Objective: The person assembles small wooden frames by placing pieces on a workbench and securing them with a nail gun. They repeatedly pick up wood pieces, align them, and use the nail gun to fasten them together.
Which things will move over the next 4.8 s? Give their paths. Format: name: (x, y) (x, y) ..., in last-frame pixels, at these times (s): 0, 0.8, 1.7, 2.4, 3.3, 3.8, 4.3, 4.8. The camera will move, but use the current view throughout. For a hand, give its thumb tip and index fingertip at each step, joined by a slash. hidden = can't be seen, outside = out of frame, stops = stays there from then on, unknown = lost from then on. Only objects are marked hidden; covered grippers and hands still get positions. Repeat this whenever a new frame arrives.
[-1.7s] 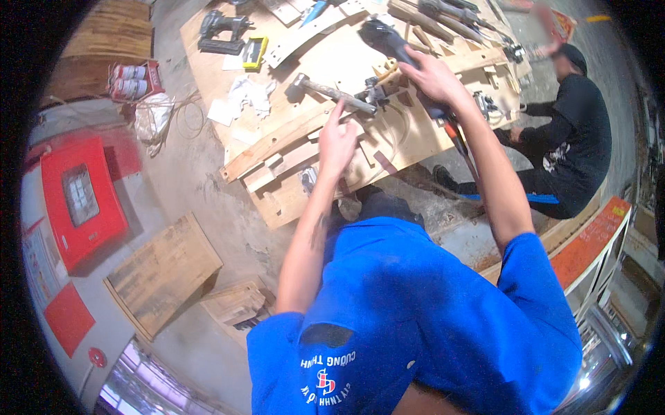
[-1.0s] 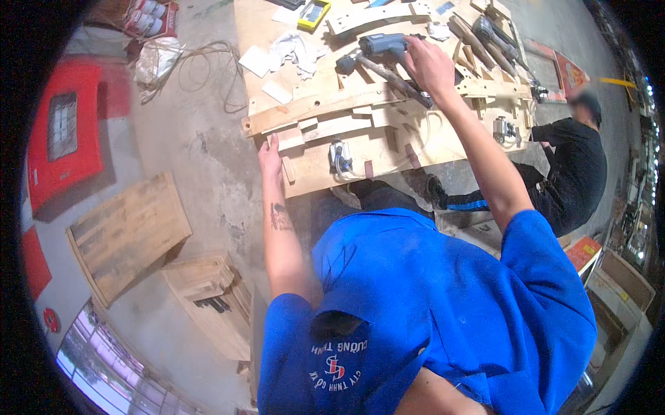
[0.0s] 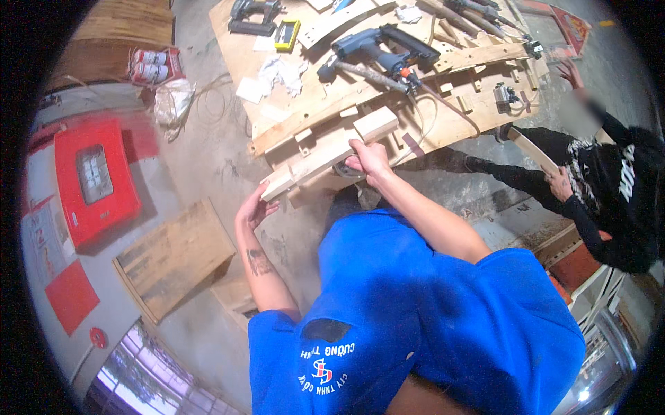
wooden rail with two end blocks attached: (330, 153) (248, 281) (227, 194) (249, 92) (254, 85) stops
left hand: (268, 180)/(274, 184) (249, 276)/(239, 279) (229, 183)/(219, 180) (257, 67)/(244, 76) (302, 104)/(300, 98) (290, 200)/(284, 198) (257, 290)/(260, 297) (241, 292)/(245, 290)
right hand: (350, 139)/(350, 148) (237, 267)/(230, 253) (296, 223)/(294, 210) (396, 178)/(399, 171) (390, 112)/(385, 100) (323, 96)/(317, 94) (284, 196)/(286, 190) (284, 247)/(285, 237)

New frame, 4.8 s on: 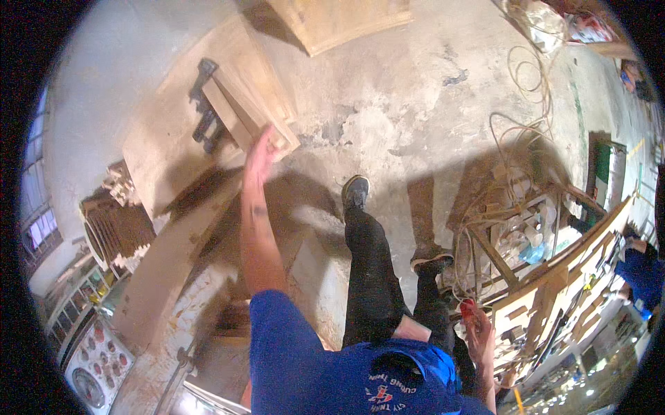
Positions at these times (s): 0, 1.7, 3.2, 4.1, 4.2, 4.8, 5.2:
long pale wooden rail: (260, 119) (505, 286) (516, 305) (512, 297) (516, 299) (509, 304) (509, 304)
small wooden block: (602, 310) (602, 310) (602, 310) (602, 310) (602, 310) (602, 310) (604, 286)
small wooden block: (600, 318) (600, 318) (600, 318) (600, 318) (600, 318) (600, 318) (603, 291)
left hand: (280, 128)/(278, 125) (530, 285)/(530, 271) (532, 293)/(531, 279) (534, 292)/(534, 278) (541, 297)/(543, 284) (549, 312)/(551, 310) (545, 317)/(549, 313)
right hand: (468, 319)/(470, 306) (517, 332)/(514, 325) (536, 358)/(538, 353) (525, 345)/(526, 339) (532, 342)/(534, 337) (596, 292)/(602, 299) (595, 268)/(607, 278)

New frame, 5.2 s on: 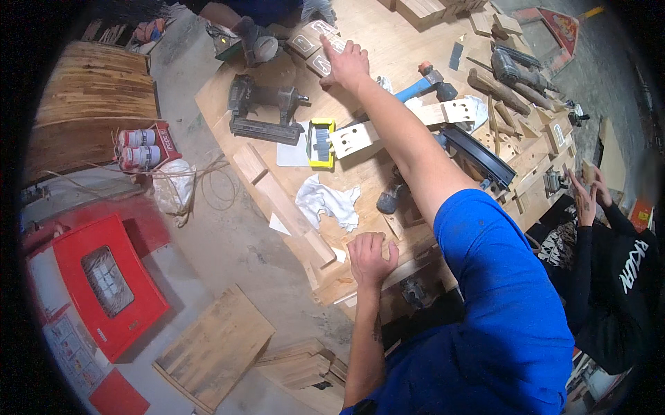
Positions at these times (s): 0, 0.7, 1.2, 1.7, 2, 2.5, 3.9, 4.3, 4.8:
small wooden block: (322, 65) (382, 268) (387, 268) (389, 336) (429, 303) (451, 274) (439, 236) (440, 233) (450, 244)
small wooden block: (336, 49) (396, 250) (407, 256) (408, 254) (408, 254) (408, 254) (408, 254) (408, 254) (405, 290)
left hand: (391, 240)/(384, 235) (339, 276)/(327, 268) (394, 276)/(364, 252) (387, 342)/(398, 331) (424, 350)/(410, 312) (434, 289)/(430, 276) (435, 270)/(435, 259) (406, 270)/(370, 253) (402, 298)/(390, 267)
right hand: (320, 82)/(321, 34) (383, 274)/(395, 233) (405, 291)/(430, 260) (395, 333)/(399, 275) (440, 318)/(446, 267) (493, 279)/(483, 246) (445, 239)/(456, 230) (441, 237)/(461, 228) (420, 291)/(442, 239)

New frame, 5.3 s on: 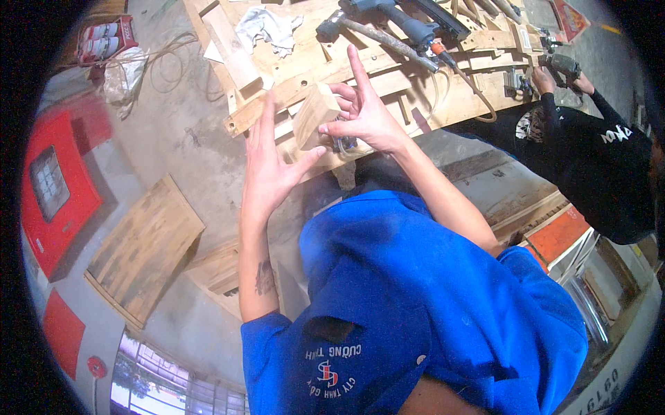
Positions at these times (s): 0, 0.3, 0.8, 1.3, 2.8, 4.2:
small wooden block: (316, 116) (305, 128) (278, 139) (262, 139) (269, 139) (278, 127)
left hand: (315, 146)/(288, 94) (305, 157)/(284, 120) (276, 157)/(261, 130) (265, 149)/(270, 137) (273, 152)/(263, 131) (278, 140)/(281, 119)
right hand: (321, 132)/(351, 50) (319, 148)/(336, 56) (338, 136)/(337, 103) (304, 166)/(283, 133) (333, 94)/(340, 74) (331, 139)/(326, 123)

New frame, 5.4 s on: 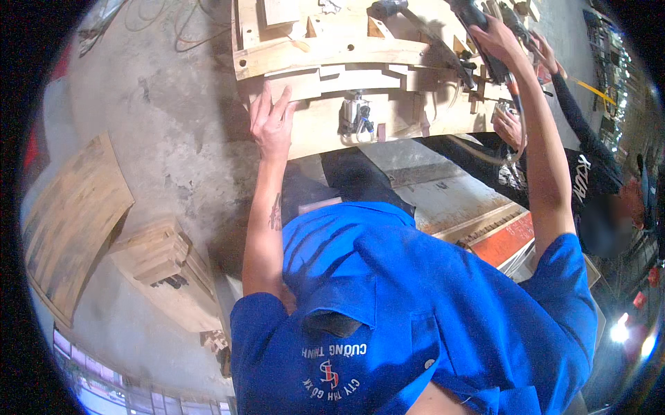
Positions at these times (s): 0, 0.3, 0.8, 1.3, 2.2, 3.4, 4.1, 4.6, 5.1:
dark blue-grey YUNICA nail gun: (488, 39) (477, 84) (384, 99) (378, 102) (372, 112) (362, 92) (471, 117) (473, 103) (464, 98)
small wooden block: (423, 80) (423, 80) hidden hidden hidden hidden hidden (406, 78) (403, 82)
left hand: (293, 106)/(290, 87) (297, 106)/(294, 87) (297, 106)/(295, 87) (295, 106)/(293, 88) (298, 102)/(294, 84) (315, 104)/(344, 96) (414, 120)/(422, 125) (425, 108)/(422, 104) (415, 110)/(418, 103)
right hand: (467, 25)/(474, 14) (466, 122)/(473, 102) (375, 137)/(382, 139) (369, 134)/(374, 132) (367, 147)/(368, 144) (357, 133)/(357, 126) (453, 146)/(452, 146) (466, 131)/(459, 119) (461, 126)/(450, 111)

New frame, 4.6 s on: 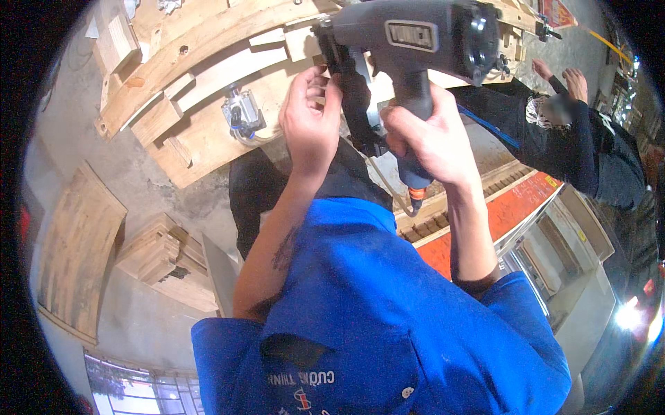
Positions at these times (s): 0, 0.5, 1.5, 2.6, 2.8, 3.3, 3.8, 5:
dark blue-grey YUNICA nail gun: (400, 62) (377, 57) (374, 74) (363, 76) (381, 76) (401, 65) (397, 69) outside
left hand: (333, 82)/(329, 76) (323, 87)/(335, 71) (322, 94)/(351, 90) (322, 93)/(340, 84) (329, 95)/(351, 86) (340, 83)/(358, 77) (350, 89)/(351, 74) (384, 40)/(372, 5)
right hand: (385, 116)/(379, 93) (367, 112)/(359, 83) (367, 129)/(360, 101) (350, 132)/(350, 107) (360, 122)/(362, 109) (386, 120)/(384, 101) (384, 120)/(383, 100) outside

